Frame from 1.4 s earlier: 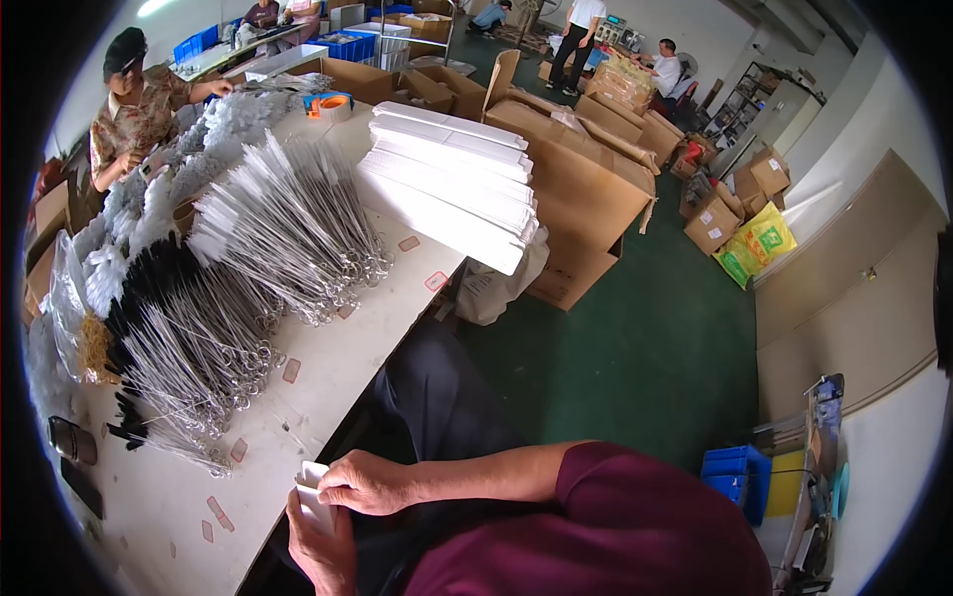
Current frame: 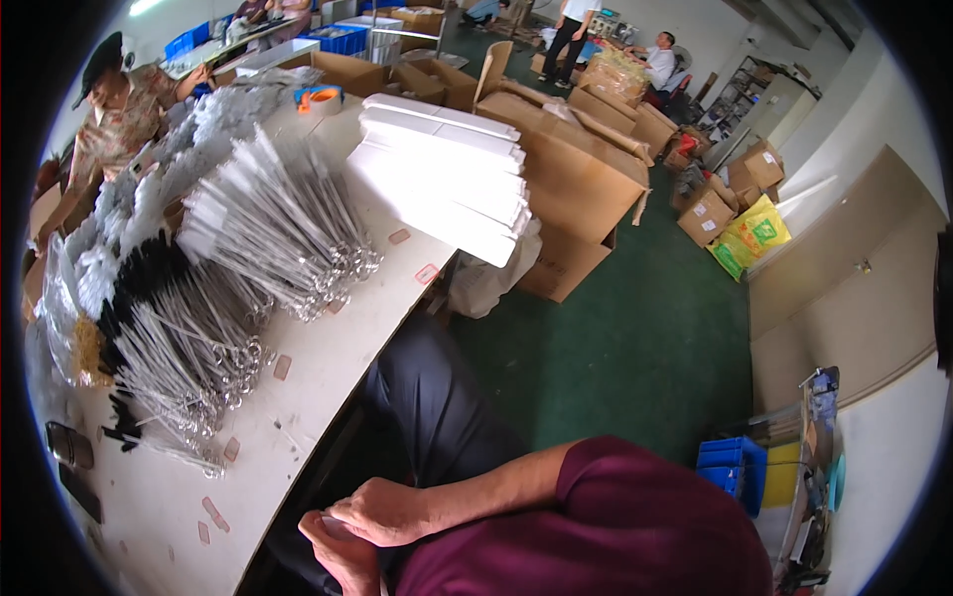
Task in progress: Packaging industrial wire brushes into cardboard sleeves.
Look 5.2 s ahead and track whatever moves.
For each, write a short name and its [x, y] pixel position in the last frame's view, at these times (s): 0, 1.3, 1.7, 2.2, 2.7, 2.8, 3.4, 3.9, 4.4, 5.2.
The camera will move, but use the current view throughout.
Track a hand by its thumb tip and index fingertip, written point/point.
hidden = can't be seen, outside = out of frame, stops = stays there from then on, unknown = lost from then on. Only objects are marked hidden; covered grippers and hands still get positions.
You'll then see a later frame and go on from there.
long white cardboard sleeve: [337, 527] [352, 519] [354, 522] [347, 526] [302, 575] [261, 581] [189, 573] [177, 561] stops
bunch of black-bristled wire brushes: hidden hidden hidden hidden hidden hidden hidden hidden [168, 452] [121, 548]
left hand: [343, 515]/[320, 513] [379, 512]/[337, 499] [379, 513]/[336, 499] [371, 511]/[331, 498] [328, 550]/[286, 530] [288, 559]/[250, 533] [164, 515]/[152, 526] [201, 477]/[193, 478] [211, 488]/[221, 488] unknown
right hand: [343, 528]/[342, 518] [338, 479]/[348, 481] [349, 487]/[349, 481] [353, 510]/[327, 488] [318, 484]/[309, 471] [306, 472]/[299, 462] [258, 454]/[248, 444] [236, 449]/[232, 444] [214, 461]/[212, 456] [219, 449]/[185, 433]

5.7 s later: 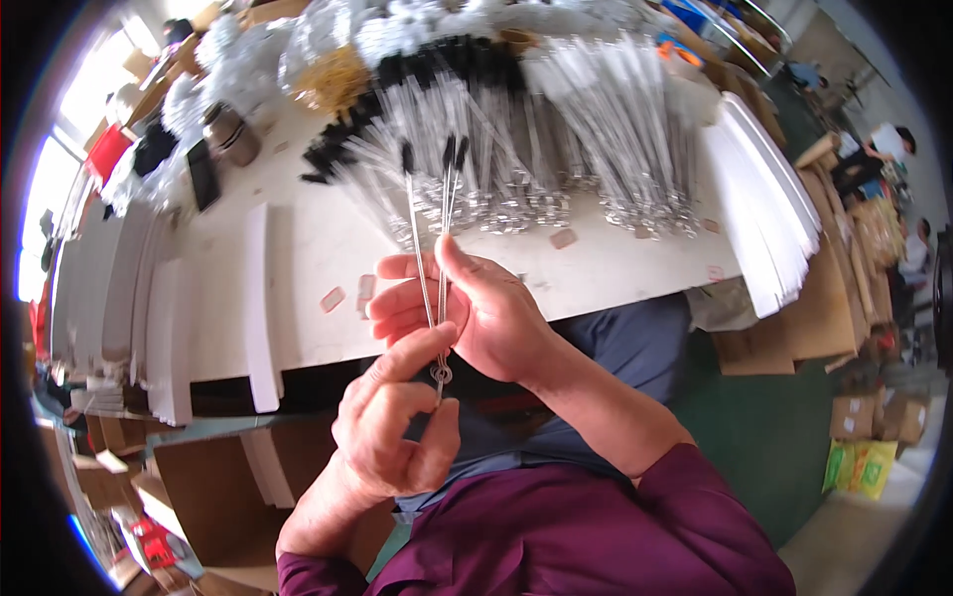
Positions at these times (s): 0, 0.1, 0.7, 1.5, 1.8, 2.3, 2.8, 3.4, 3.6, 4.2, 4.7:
bunch of black-bristled wire brushes: [439, 256] [486, 229] [696, 228] [692, 223] [674, 170] [646, 167] [644, 148] [550, 155] [489, 165] [491, 301] [513, 314]
bunch of white-bristled wire brushes: hidden hidden hidden hidden hidden hidden [620, 186] [535, 278] [506, 322] [500, 320] [518, 325]
left hand: [443, 396]/[427, 398] [481, 392]/[468, 392] [601, 276]/[594, 275] [620, 204]/[607, 206] [616, 208]/[610, 204] [612, 231]/[606, 230] [585, 279]/[590, 276] [372, 205]/[389, 224] [350, 166]/[366, 145] [373, 201]/[369, 213] [406, 248]/[405, 245]
right hand: [455, 232]/[385, 268] [491, 233]/[427, 254] [686, 225]/[662, 228] [680, 228]/[656, 234] [667, 173]/[640, 185] [637, 169]/[618, 186] [631, 152]/[612, 163] [598, 153]/[578, 172] [511, 216]/[491, 248] [507, 320]/[487, 343] [543, 339]/[521, 329]

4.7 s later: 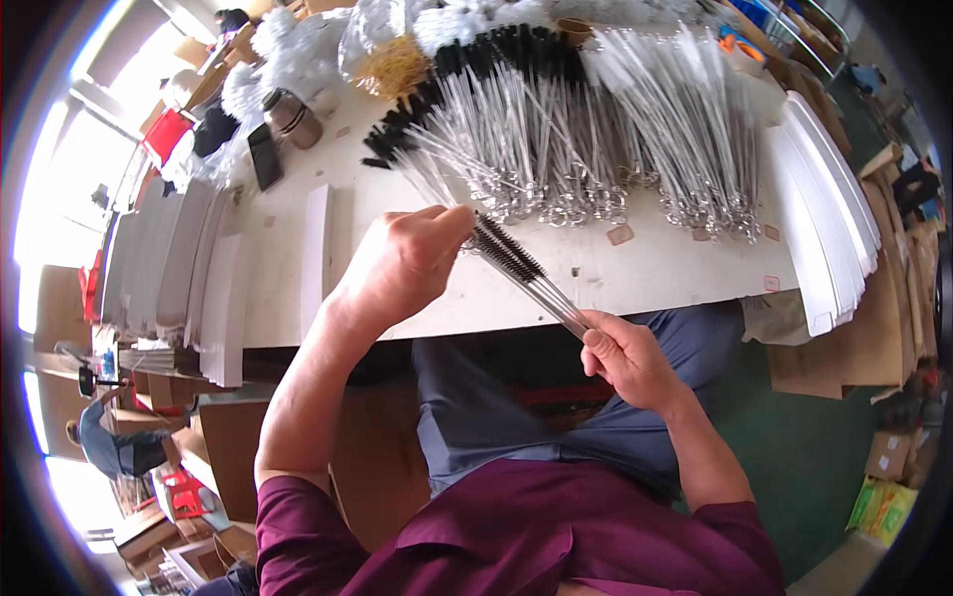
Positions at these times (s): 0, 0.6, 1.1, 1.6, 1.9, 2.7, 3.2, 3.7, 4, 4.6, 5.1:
long white cardboard sleeve: [316, 261] [316, 261] [321, 271] [318, 277] [353, 277] [332, 281] [385, 283] [384, 305] [377, 398] [390, 432] [414, 435]
bunch of black-bristled wire brushes: [560, 305] [551, 306] [538, 311] [496, 352] [494, 363] [490, 367] hidden hidden hidden hidden hidden
bunch of white-bristled wire brushes: [564, 317] [557, 316] [549, 324] [507, 361] [506, 372] [513, 380] [524, 362] [515, 356] [510, 352] [500, 345] [496, 351]
left hand: [455, 234]/[454, 231] [469, 291]/[477, 285] [342, 290]/[309, 299] [303, 276]/[342, 268] [359, 276]/[376, 254] [357, 278]/[375, 262] [430, 292]/[455, 283] [479, 385]/[464, 371] [475, 390]/[463, 364] [461, 404]/[436, 376] [488, 389]/[459, 373]
right hand: [586, 334]/[568, 322] [577, 335]/[564, 331] [567, 338]/[559, 351] [530, 375]/[526, 386] [523, 385]/[520, 399] [528, 384]/[528, 409] [487, 369]/[494, 340] [496, 364]/[502, 331] [498, 401]/[490, 365] [474, 325]/[503, 311] [489, 318]/[492, 326]

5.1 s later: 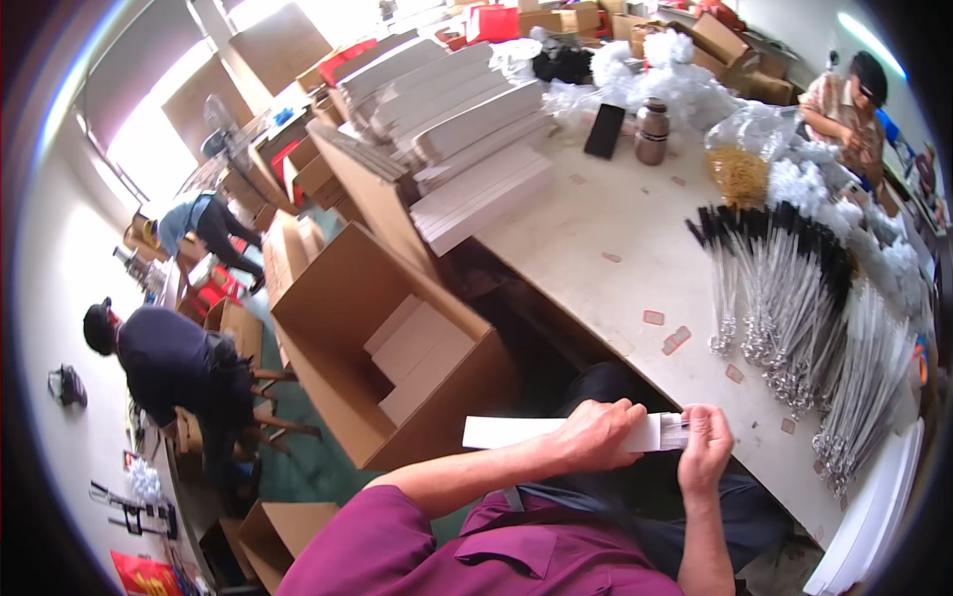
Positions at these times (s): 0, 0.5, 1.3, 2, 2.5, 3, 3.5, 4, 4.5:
long white cardboard sleeve: [558, 434] [586, 434] [600, 442] [654, 455] [653, 455] [655, 466] [642, 467] stops
left hand: [637, 450]/[632, 423] [645, 452]/[645, 425] [641, 462]/[653, 426] [655, 477]/[667, 432] [658, 474]/[669, 434] [654, 481]/[669, 447] [651, 477]/[655, 441] [647, 481]/[653, 446] [644, 482]/[654, 446]
right hand: [695, 408]/[685, 414] [702, 422]/[691, 413] [689, 438]/[693, 434] [675, 468]/[667, 456] [677, 466]/[686, 443] [677, 458]/[666, 464] [669, 459]/[667, 447] [667, 453]/[660, 459] [672, 456]/[662, 463]

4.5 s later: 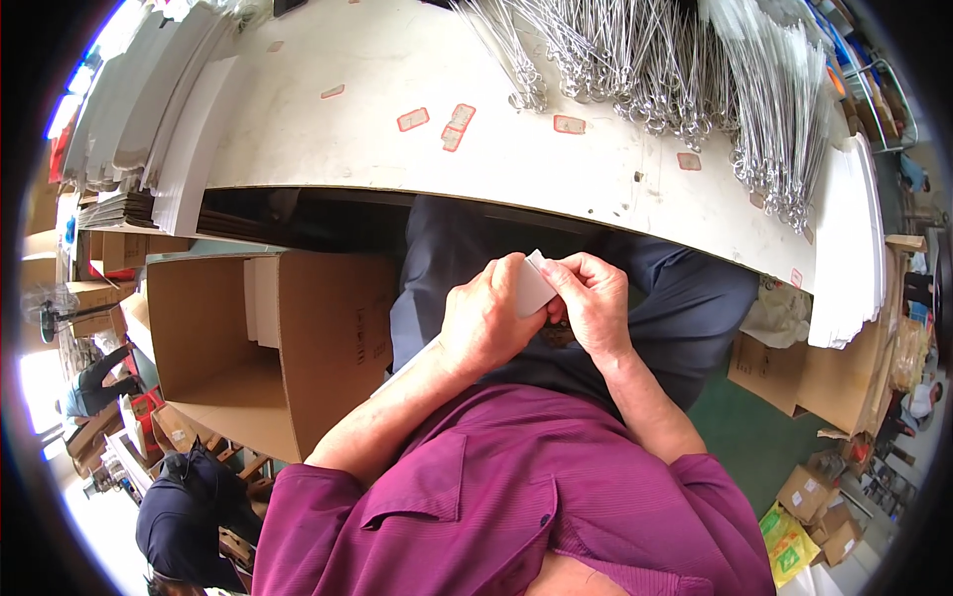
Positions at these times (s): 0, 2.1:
long white cardboard sleeve: [527, 292] [221, 136]
left hand: [538, 305]/[521, 259] [225, 121]/[223, 115]
right hand: [548, 262]/[543, 275] [569, 188]/[571, 184]

